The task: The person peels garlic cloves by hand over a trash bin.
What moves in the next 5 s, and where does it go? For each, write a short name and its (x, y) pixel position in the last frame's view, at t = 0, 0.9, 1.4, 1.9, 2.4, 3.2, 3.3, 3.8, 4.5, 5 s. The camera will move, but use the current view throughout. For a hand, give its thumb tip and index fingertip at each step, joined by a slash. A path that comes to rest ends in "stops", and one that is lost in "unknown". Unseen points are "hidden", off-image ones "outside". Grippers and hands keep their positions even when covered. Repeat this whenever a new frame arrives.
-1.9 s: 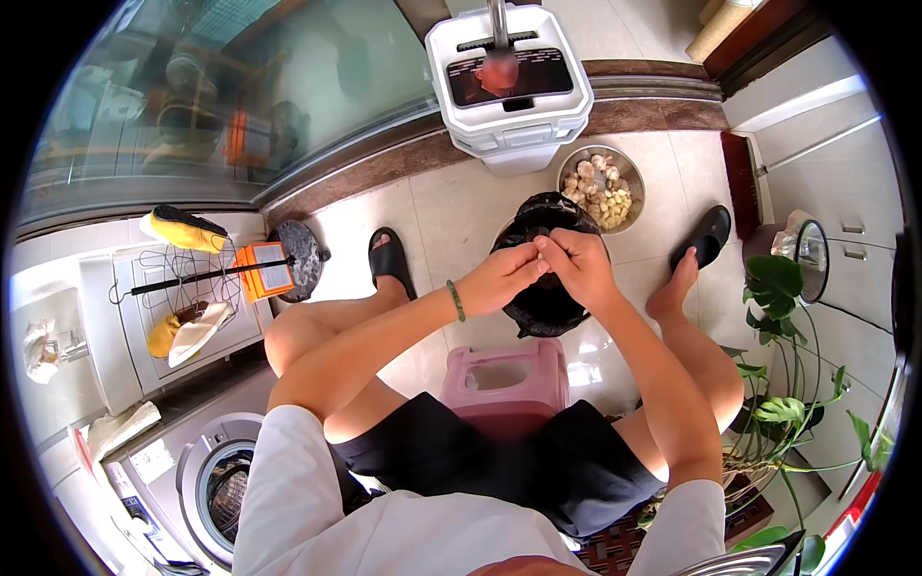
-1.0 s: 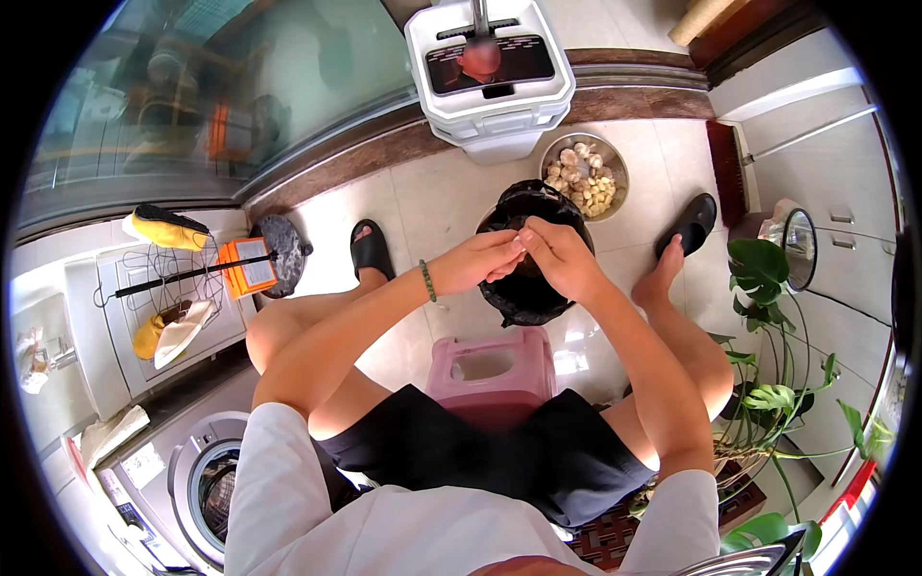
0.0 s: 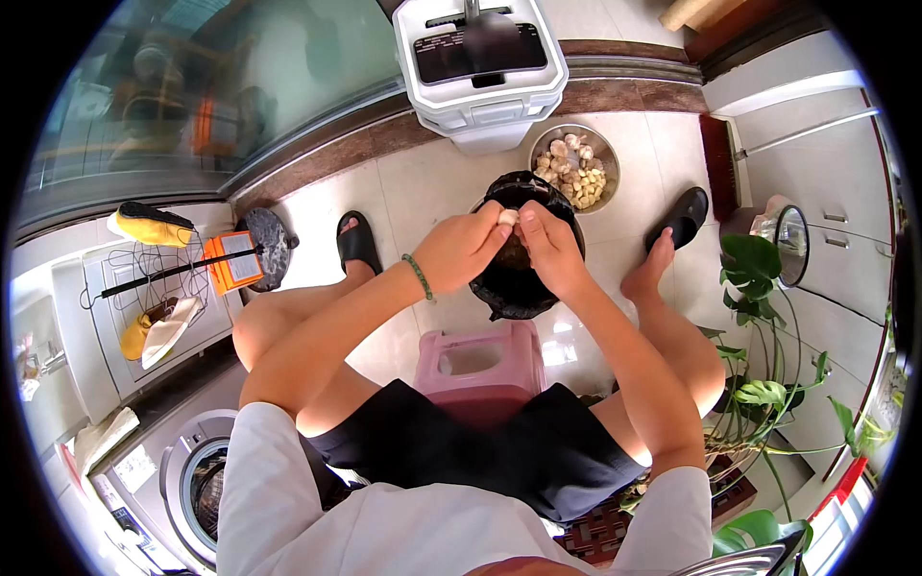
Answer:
pale garlic clove: (507, 217) (506, 221) (499, 232) (510, 226) (515, 218) hidden hidden hidden (503, 199) (507, 212)
left hand: (507, 230)/(494, 226) (508, 234)/(493, 231) (500, 243)/(488, 243) (516, 240)/(504, 239) (518, 228)/(506, 229) (519, 221)/(518, 229) (517, 219)/(518, 224) (495, 193)/(503, 225) (490, 183)/(495, 203) (502, 197)/(501, 226)
right hand: (521, 212)/(524, 234) (512, 226)/(515, 243) (514, 223)/(511, 223) (517, 217)/(516, 226) (525, 205)/(518, 209) (520, 206)/(529, 228) (517, 208)/(528, 228) (512, 198)/(500, 228) (498, 209)/(511, 206) (513, 214)/(522, 221)

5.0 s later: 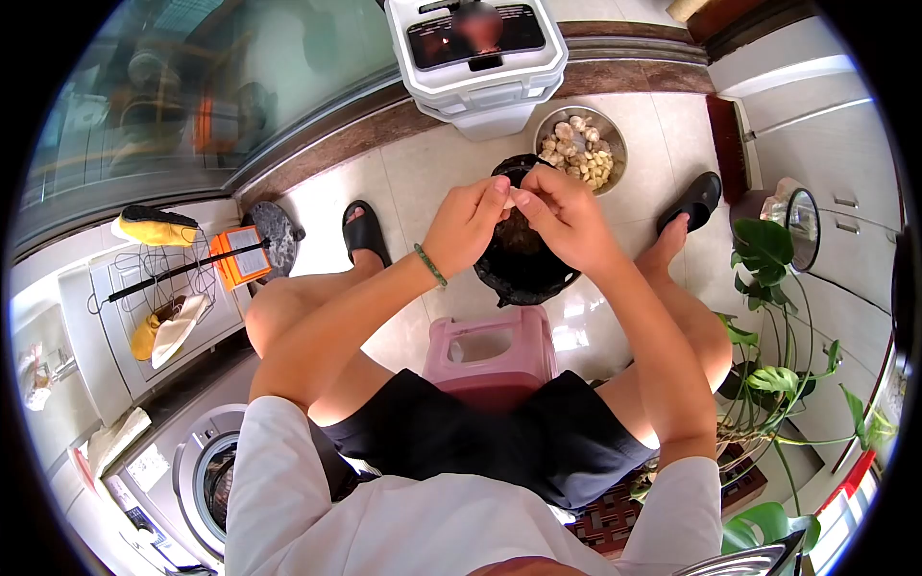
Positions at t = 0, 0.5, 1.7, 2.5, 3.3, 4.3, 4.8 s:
pale garlic clove: (510, 196) hidden (514, 195) (509, 222) (596, 191) hidden hidden
left hand: (504, 181)/(505, 211) (520, 186)/(514, 210) (502, 183)/(508, 207) (514, 236)/(500, 216) (504, 260)/(512, 238) (524, 233)/(529, 217) (519, 226)/(527, 224)
right hand: (515, 198)/(525, 205) (522, 177)/(527, 201) (533, 172)/(531, 206) (517, 221)/(509, 229) (603, 192)/(598, 193) (524, 252)/(522, 233) (527, 235)/(525, 218)

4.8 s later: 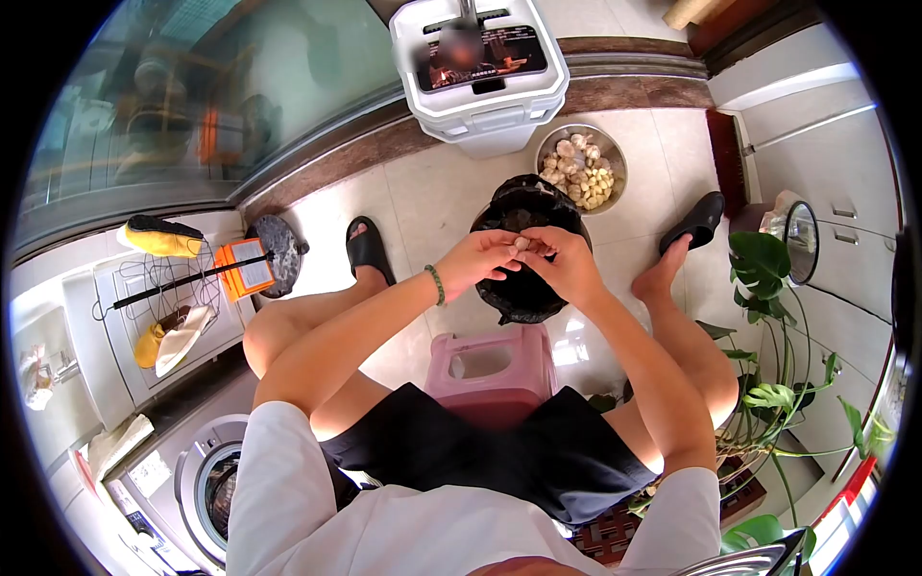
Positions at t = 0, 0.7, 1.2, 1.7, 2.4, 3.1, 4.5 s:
small brownish garlic clove: (521, 243) (513, 241) hidden hidden hidden hidden (499, 247)
left hand: (519, 248)/(527, 246) (511, 242)/(516, 239) (484, 208)/(530, 237) (514, 246)/(538, 263) (521, 270)/(512, 221) (526, 332)/(533, 298) (495, 252)/(502, 243)
right hand: (527, 257)/(524, 240) (529, 254)/(530, 237) (543, 238)/(529, 228) (558, 250)/(557, 238) (579, 240)/(572, 219) (564, 272)/(536, 261) (520, 255)/(517, 248)

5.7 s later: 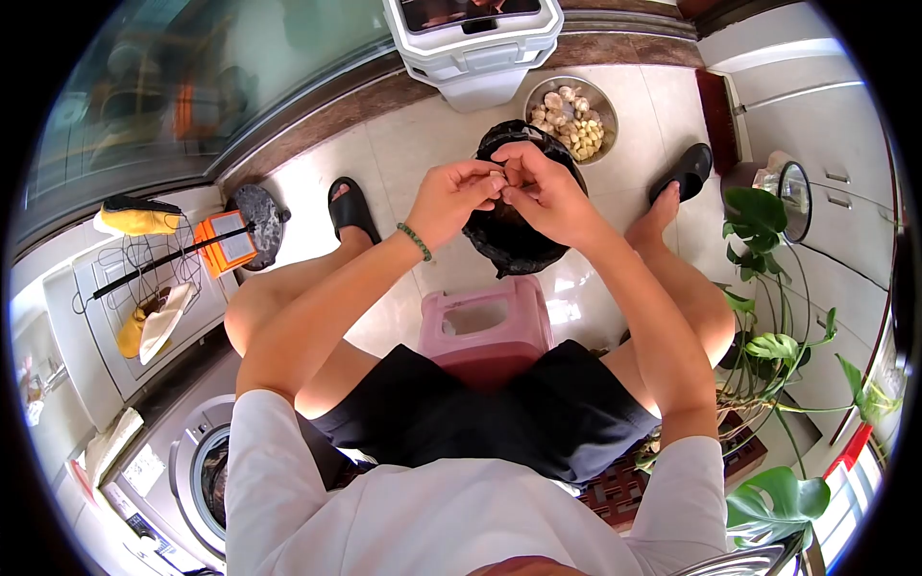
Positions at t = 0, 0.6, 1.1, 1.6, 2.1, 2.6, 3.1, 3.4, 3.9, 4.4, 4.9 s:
small brownish garlic clove: (498, 179) (499, 167) (499, 166) (510, 164) (516, 170) (514, 181) (513, 158) (516, 161) (518, 164) (517, 169) (518, 177)
left hand: (499, 181)/(506, 175) (501, 169)/(509, 162) (498, 167)/(505, 157) (509, 165)/(517, 155) (514, 171)/(521, 165) (512, 182)/(520, 177) (507, 159)/(513, 152) (508, 159)/(517, 155) (510, 162)/(516, 153) (510, 168)/(516, 163) (511, 176)/(516, 168)
right hand: (509, 191)/(499, 162) (509, 177)/(515, 149) (513, 176)/(513, 141) (519, 176)/(513, 141) (530, 179)/(514, 157) (523, 189)/(508, 170) (522, 172)/(524, 158) (528, 172)/(527, 164) (531, 176)/(528, 167) (534, 179)/(532, 173) (525, 187)/(530, 182)

